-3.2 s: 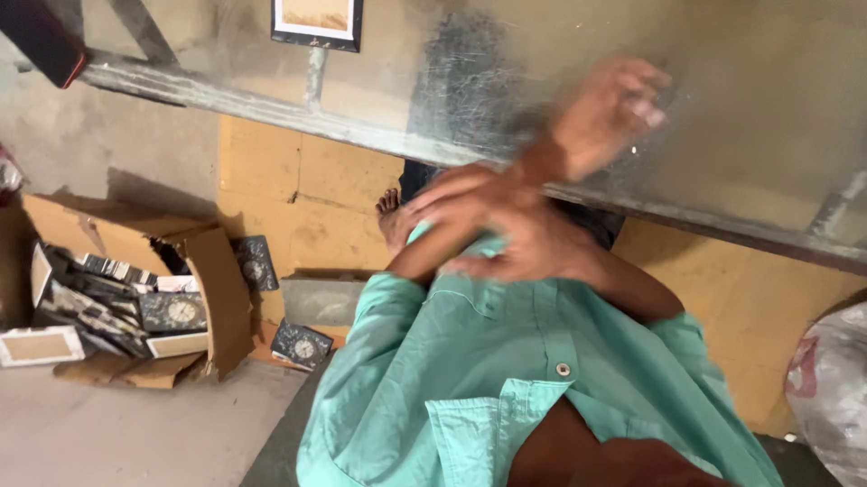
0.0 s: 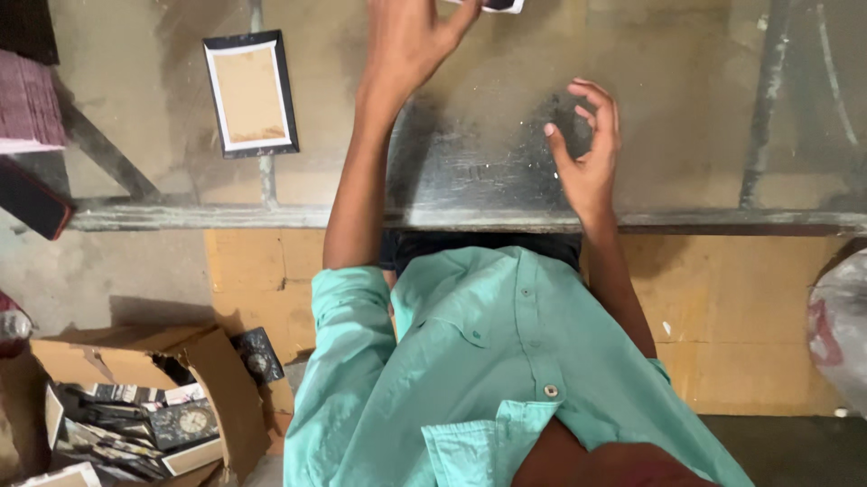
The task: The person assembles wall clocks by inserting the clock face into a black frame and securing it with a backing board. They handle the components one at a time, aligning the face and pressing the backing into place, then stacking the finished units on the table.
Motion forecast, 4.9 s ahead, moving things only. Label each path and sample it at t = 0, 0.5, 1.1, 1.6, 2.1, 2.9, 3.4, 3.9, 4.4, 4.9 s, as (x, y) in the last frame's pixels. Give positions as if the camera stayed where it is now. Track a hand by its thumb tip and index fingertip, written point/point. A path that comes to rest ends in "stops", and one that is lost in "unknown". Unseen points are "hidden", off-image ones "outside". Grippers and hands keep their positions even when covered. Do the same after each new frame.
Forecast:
clock-print cover with spotted cardboard backing: (490, 4) (507, 29) (532, 66) (555, 168) (558, 145) (581, 128) (577, 128) (574, 133) (578, 131) (579, 110)
right hand: (554, 129)/(577, 96) (543, 131)/(555, 107) (540, 141)/(582, 71) (612, 158)/(624, 134) (613, 122)/(615, 97) (579, 129)/(586, 86) (575, 144)/(617, 87) (597, 160)/(641, 103) (583, 159)/(663, 100) (543, 151)/(661, 83)

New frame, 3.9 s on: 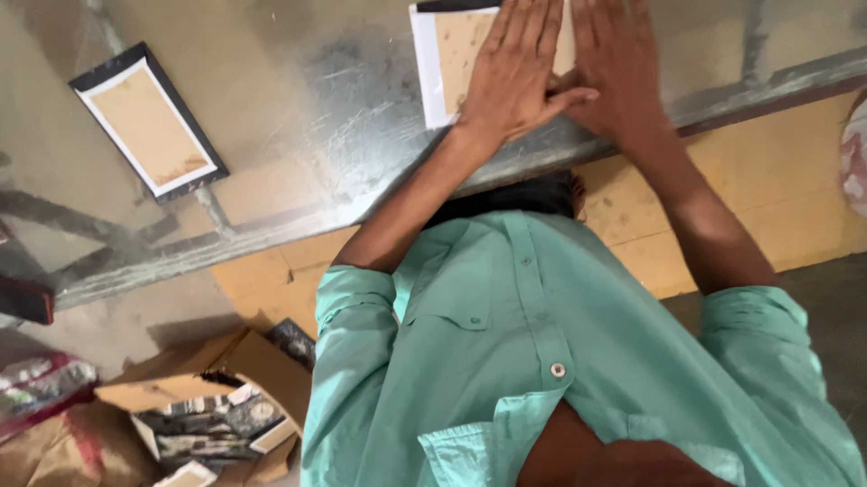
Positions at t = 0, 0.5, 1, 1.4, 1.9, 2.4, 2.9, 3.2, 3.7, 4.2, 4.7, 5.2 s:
clock-print cover with spotted cardboard backing: (512, 57) (515, 56) (512, 27) outside (518, 92) (528, 48) (528, 36) (523, 47) (507, 60) (499, 68) (519, 58) (586, 51)
left hand: (593, 94)/(552, 0) (480, 58)/(445, 9) outside (461, 14)/outside (490, 88)/(527, 60) (486, 25)/outside (491, 33)/(497, 10) (494, 37)/(495, 31) (555, 93)/(519, 1) (502, 82)/(437, 10) (512, 16)/(486, 38) outside
right hand: (547, 81)/outside (532, 84)/outside (486, 86)/outside (578, 55)/(593, 19) (579, 78)/(576, 46) (585, 6)/outside (535, 38)/outside (505, 82)/(510, 5) (532, 94)/outside (518, 113)/(566, 21) (534, 93)/(633, 20) outside

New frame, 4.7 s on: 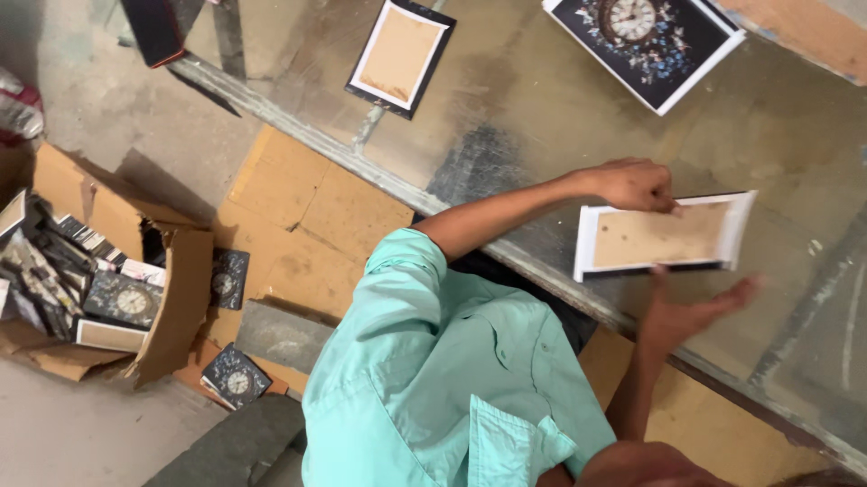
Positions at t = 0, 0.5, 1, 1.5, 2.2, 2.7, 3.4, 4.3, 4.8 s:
clock-print cover with spotted cardboard backing: (661, 237) (679, 274) (678, 270) (684, 266) (622, 174) (643, 261) (647, 254) (642, 251) (629, 257)
left hand: (672, 213)/(641, 209) (722, 208)/(722, 211) (718, 189)/(699, 212) (728, 189)/(723, 196) (631, 105)/(629, 107) (665, 238)/(717, 205) (663, 232)/(698, 217) unknown
right hand: (660, 262)/(760, 278) (785, 264)/(752, 246) (775, 251)/(757, 244) (766, 246)/(758, 236) (690, 137)/(714, 150) (701, 238)/(726, 228) (671, 244)/(694, 222) (664, 245)/(757, 251) (650, 261)/(745, 274)

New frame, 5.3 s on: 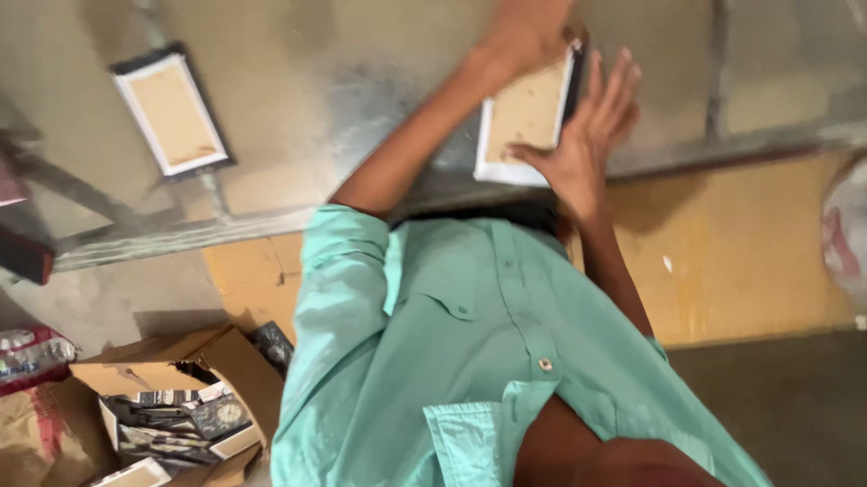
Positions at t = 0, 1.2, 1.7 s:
clock-print cover with spotted cardboard backing: (528, 108) (547, 94) (534, 116)
left hand: (583, 39)/(567, 23) (501, 34)/(522, 34) (500, 46)/(508, 58)
right hand: (501, 149)/(602, 66) (628, 27)/(611, 43) (577, 50)/(568, 47)

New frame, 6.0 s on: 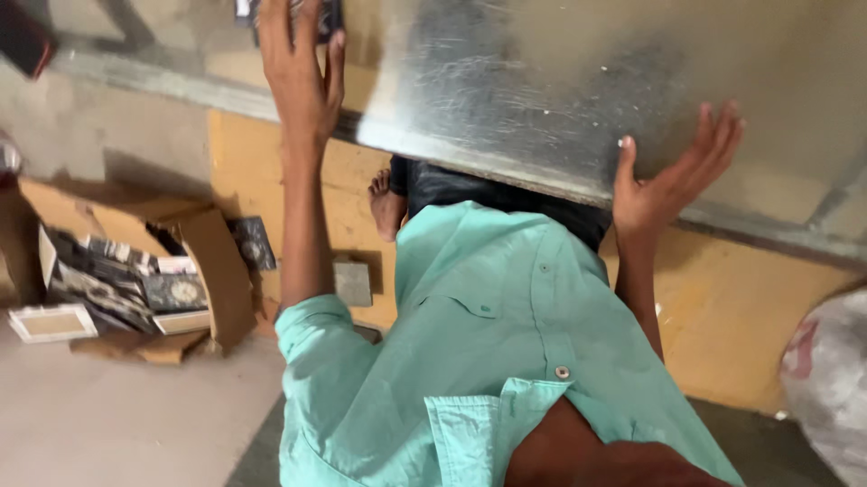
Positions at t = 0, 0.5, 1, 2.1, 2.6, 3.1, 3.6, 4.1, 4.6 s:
clock-print cover with spotted cardboard backing: (289, 7) outside stops
clock-print cover with cardboard backing: hidden hidden hidden (544, 57) (602, 93) (619, 85) (619, 78) (695, 105) (625, 146)
right hand: (622, 135)/(701, 107) (649, 148)/(701, 128) (652, 148)/(733, 124) (612, 108)/(633, 83) unknown

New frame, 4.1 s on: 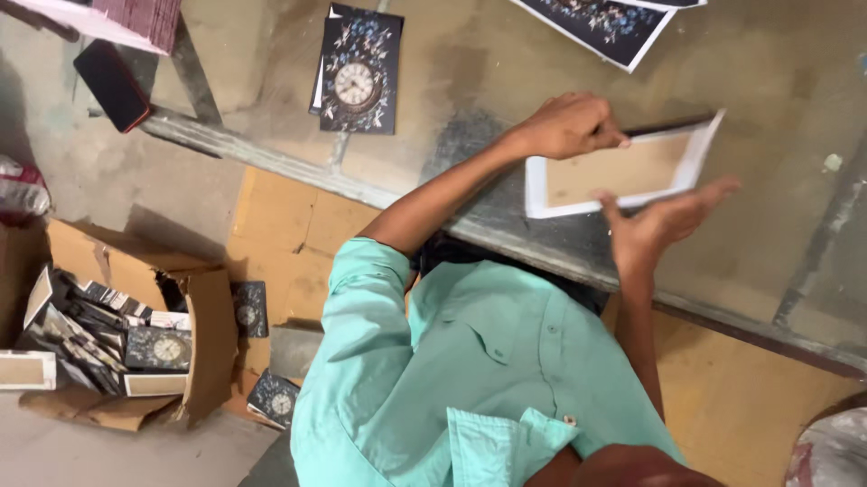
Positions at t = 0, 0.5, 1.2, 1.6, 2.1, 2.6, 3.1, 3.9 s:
clock-print cover with cardboard backing: (619, 169) (568, 206) (565, 160) (567, 163) (559, 158) (562, 159) (588, 148) (612, 170)
left hand: (617, 150)/(592, 150) (538, 182)/(603, 133) (532, 149)/(547, 118) (544, 171)/(562, 146) (585, 178)/(576, 124) (552, 148)/(531, 99) (553, 141)/(529, 160) (608, 104)/(611, 123)
right hand: (597, 195)/(712, 190) (614, 206)/(620, 175) (599, 144)/(588, 126) (575, 162)/(575, 133) (580, 168)/(620, 105) (531, 204)/(615, 127) (598, 175)/(620, 141) (676, 133)/(658, 140)

